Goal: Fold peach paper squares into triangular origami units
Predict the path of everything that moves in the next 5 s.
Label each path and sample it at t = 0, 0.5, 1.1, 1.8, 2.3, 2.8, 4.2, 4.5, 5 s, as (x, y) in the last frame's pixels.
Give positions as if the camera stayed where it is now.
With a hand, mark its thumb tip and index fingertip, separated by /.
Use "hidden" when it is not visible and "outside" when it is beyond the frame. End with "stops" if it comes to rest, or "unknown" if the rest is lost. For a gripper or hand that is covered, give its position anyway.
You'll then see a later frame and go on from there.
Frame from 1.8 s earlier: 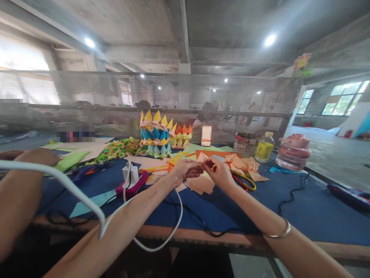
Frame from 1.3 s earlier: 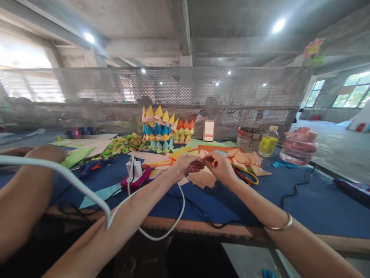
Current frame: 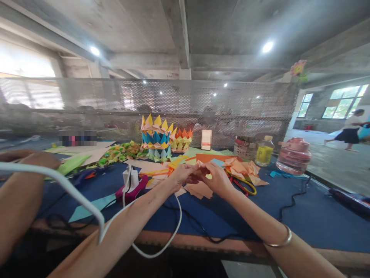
left hand: (201, 163)/(202, 172) (201, 170)/(200, 171) (199, 167)/(201, 167) (199, 165)/(200, 166) (201, 164)/(198, 169) (201, 174)/(196, 173) (202, 166)/(199, 171) (201, 167)/(199, 172) (198, 170)/(200, 171)
right hand: (199, 173)/(201, 173) (202, 168)/(200, 169) (203, 169)/(199, 168) (204, 171)/(196, 169) (200, 166)/(208, 160) (196, 175)/(202, 163) (202, 171)/(201, 171) (202, 171)/(200, 171) (201, 172)/(197, 173)

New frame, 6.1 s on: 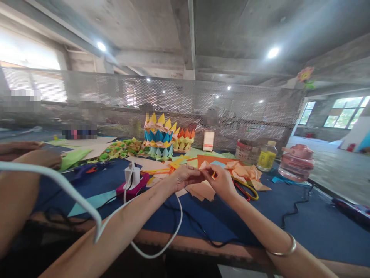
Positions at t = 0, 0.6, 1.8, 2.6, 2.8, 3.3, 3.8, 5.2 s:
left hand: (204, 173)/(202, 172) (206, 169)/(204, 173) (202, 164)/(201, 168) (206, 165)/(204, 170) (205, 163)/(203, 171) (203, 167)/(199, 171) stops
right hand: (204, 171)/(203, 171) (205, 170)/(204, 170) (208, 171)/(203, 162) (204, 169)/(205, 173) (204, 170)/(205, 174) (201, 171)/(202, 178) (203, 169)/(203, 173) (209, 168)/(209, 167)

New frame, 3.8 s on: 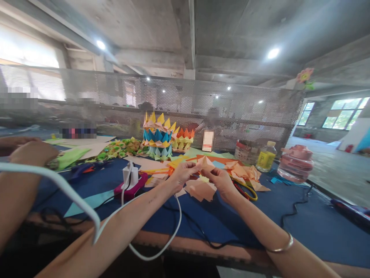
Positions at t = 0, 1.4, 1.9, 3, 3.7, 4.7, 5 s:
right hand: (202, 169)/(202, 173) (208, 168)/(208, 167) (204, 170)/(205, 172) (205, 172)/(198, 171) (210, 166)/(213, 158) stops

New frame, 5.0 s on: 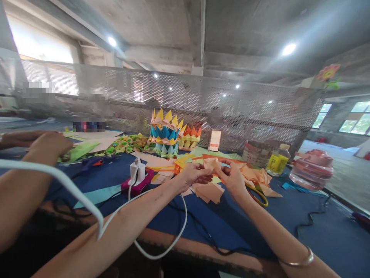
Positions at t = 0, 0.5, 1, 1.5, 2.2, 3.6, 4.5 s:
right hand: (215, 167)/(220, 162) (217, 167)/(216, 164) (213, 170)/(213, 173) (212, 170)/(211, 171) (212, 170)/(209, 169) (216, 165)/(223, 158) (209, 173)/(215, 164)

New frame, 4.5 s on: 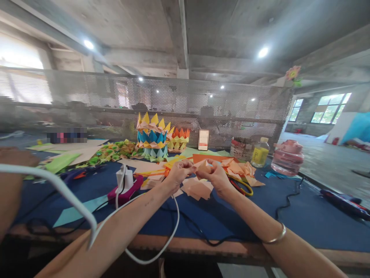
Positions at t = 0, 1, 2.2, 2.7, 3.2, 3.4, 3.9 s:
left hand: (199, 167)/(194, 172) (198, 164)/(194, 170) (198, 165)/(197, 170) (200, 166)/(197, 170) (203, 169)/(197, 174) (201, 166)/(197, 169) (196, 160)/(195, 164)
right hand: (197, 171)/(202, 161) (203, 172)/(202, 161) (200, 168)/(200, 162) (201, 166)/(201, 162) stops

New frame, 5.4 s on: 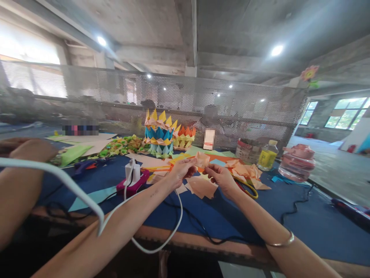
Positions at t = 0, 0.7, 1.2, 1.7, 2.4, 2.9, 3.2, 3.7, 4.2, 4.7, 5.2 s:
left hand: (198, 158)/(196, 166) (202, 160)/(199, 157) (200, 160)/(198, 163) (201, 161)/(198, 163) (204, 163)/(202, 163) (202, 162)/(199, 163) (203, 163)/(199, 164) (203, 164)/(197, 163) (206, 166)/(204, 167) (203, 164)/(201, 166) (204, 166)/(201, 166)
right hand: (205, 168)/(205, 170) (208, 166)/(208, 168) (207, 164)/(206, 166) (207, 163)/(206, 162) (207, 164)/(207, 168) (207, 164)/(208, 168) stops

